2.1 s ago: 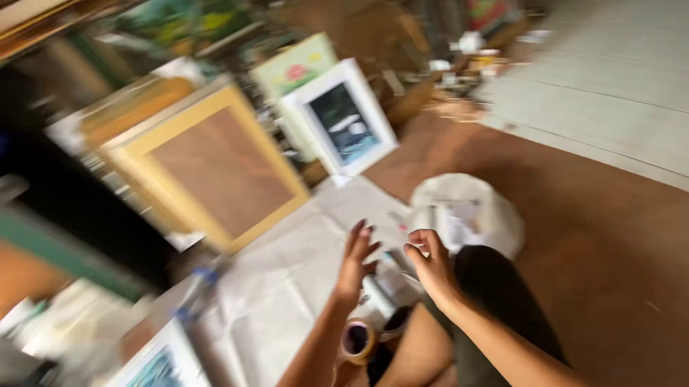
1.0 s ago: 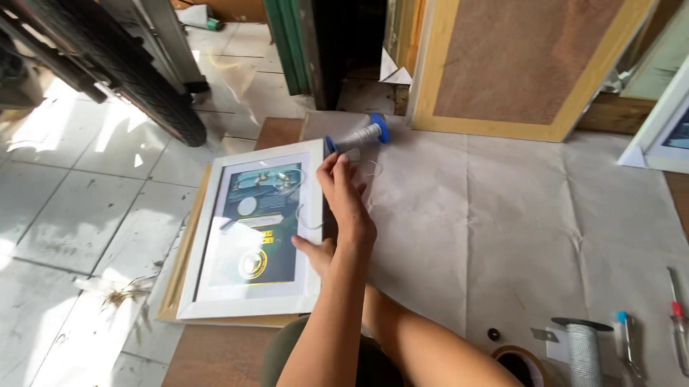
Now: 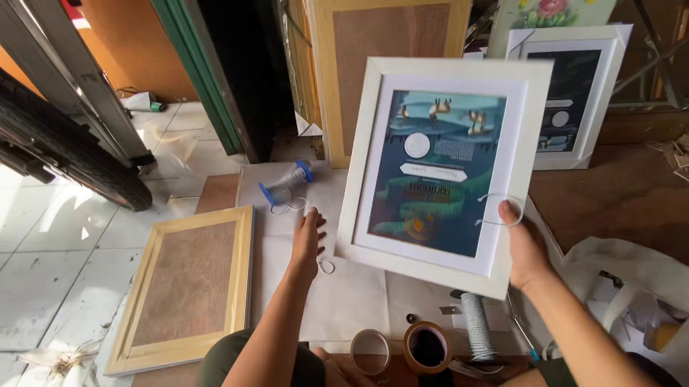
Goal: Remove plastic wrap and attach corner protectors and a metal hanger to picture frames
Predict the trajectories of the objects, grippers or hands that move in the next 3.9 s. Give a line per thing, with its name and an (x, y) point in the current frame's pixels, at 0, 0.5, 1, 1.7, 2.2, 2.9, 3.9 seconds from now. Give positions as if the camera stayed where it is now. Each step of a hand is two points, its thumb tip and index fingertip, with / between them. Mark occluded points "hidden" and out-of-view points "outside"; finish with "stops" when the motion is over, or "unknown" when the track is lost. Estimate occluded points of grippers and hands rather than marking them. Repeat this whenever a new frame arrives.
white picture frame with taped plywood back: (439, 172) (436, 222) (431, 205) (394, 216) (383, 236) stops
short piece of white cord: (500, 212) (495, 243) (495, 235) (476, 256) (453, 258) (508, 274) (677, 292)
left hand: (315, 208)/(318, 216) (356, 240)/(354, 250) (425, 250)/(435, 239) (369, 265)/(368, 262) (379, 288)/(386, 305) (397, 307)/(385, 307) (658, 321)/(640, 306)
right hand: (484, 196)/(479, 213) (493, 229)/(482, 244) (494, 231)/(468, 228) (450, 247)/(463, 242) (436, 251)/(448, 246) (493, 278)/(478, 269) (660, 289)/(651, 294)

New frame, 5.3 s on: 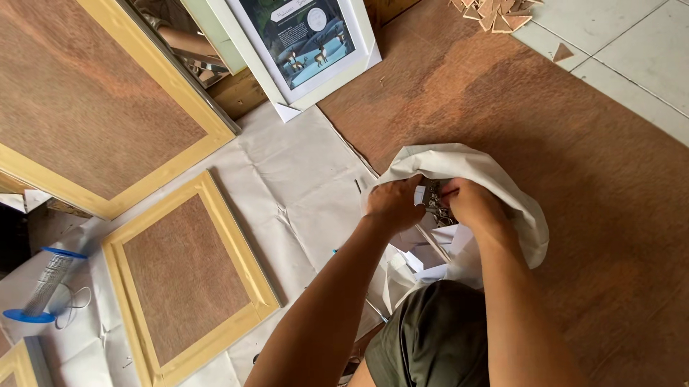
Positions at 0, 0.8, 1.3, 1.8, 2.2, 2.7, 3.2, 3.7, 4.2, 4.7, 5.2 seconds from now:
white cloth tote bag: (452, 215) (453, 213) (453, 214) (457, 215) (457, 214) (461, 214) (457, 213) (465, 217) (461, 217) (467, 204) (453, 201)
left hand: (423, 207)/(420, 180) (416, 191)/(416, 181) (418, 199)/(424, 193) (417, 202)/(422, 203) (415, 207)/(417, 208) (421, 197)/(427, 206) (415, 201)/(420, 207) (420, 191)/(417, 190) (429, 216)/(429, 209) (260, 284)/(269, 284) outside
right hand: (448, 196)/(439, 192) (436, 183)/(436, 174) (442, 195)/(444, 192) (440, 191)/(445, 189) (459, 178)/(460, 187) (441, 181)/(458, 191) (448, 192)/(444, 187) (451, 191)/(450, 198) (423, 206)/(426, 195) (397, 200)/(408, 210) (305, 314)/(317, 324)

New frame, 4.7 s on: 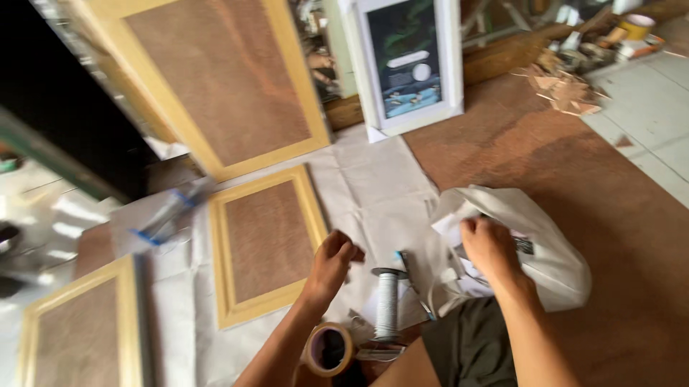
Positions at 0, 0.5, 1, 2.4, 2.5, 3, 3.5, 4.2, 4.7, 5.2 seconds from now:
white cloth tote bag: (511, 249) (484, 243) stops
small metal hanger: hidden hidden hidden (273, 282) (270, 278) (271, 282) (303, 267) (294, 271) stops
left hand: (354, 248)/(358, 251) (295, 322)/(288, 342) (287, 306)/(292, 306) (269, 268)/(268, 276) (268, 268)/(287, 254) (272, 270)/(270, 271) (263, 277)/(266, 278) (271, 272)/(273, 269) (274, 269)/(270, 270) (294, 262)/(294, 264)
right hand: (463, 220)/(468, 232) (374, 287)/(379, 298) (347, 278)/(343, 280) (280, 275)/(270, 267) (280, 280)/(268, 266) (277, 284)/(270, 272) (306, 268)/(310, 258) (305, 281)/(310, 279) (310, 252)/(313, 248) (404, 271)/(415, 281)

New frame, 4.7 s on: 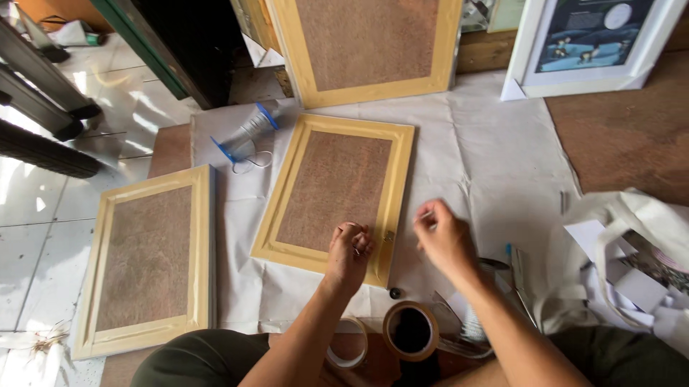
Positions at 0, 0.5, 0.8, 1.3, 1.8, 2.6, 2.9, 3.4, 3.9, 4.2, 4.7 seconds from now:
white cloth tote bag: (627, 269) (627, 269) (627, 269) (627, 269) (667, 280) (660, 283) stops
screwdriver with red collar: (563, 202) (563, 202) (563, 202) (563, 202) (563, 202) (571, 228) (559, 217) (442, 260) (437, 260) (435, 261) (434, 266)
left hand: (360, 227)/(355, 226) (390, 228)/(388, 230) (411, 242)/(409, 241) (443, 259)/(441, 256) (429, 257)/(427, 254) (376, 221)/(374, 219) (378, 234)/(377, 234) (385, 226)/(385, 227) (393, 229)/(397, 228) (394, 228)/(400, 228) (400, 244)/(412, 247)
right hand: (415, 223)/(418, 219) (530, 279)/(536, 293) (499, 280)/(507, 279) (524, 260)/(512, 252) (663, 274)/outside (552, 242)/(583, 239) (556, 229)/(580, 214) (453, 279)/(450, 255) (450, 276)/(443, 260) (447, 273)/(443, 262) (462, 284)/(448, 258)

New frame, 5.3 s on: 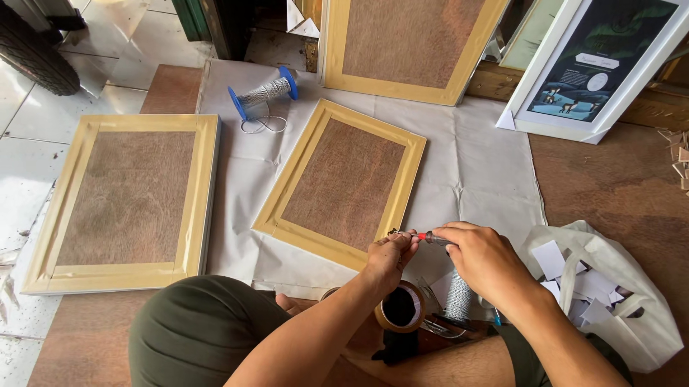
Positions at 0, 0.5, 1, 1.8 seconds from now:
screwdriver with red collar: (426, 238) (423, 232) (416, 220) (413, 220)
left hand: (409, 234)/(409, 234) (408, 232)/(410, 231) (404, 229)/(410, 228) (394, 248)/(396, 242)
right hand: (451, 247)/(436, 237) (443, 238)/(430, 232) (431, 221)/(425, 226) (408, 201)/(429, 206)

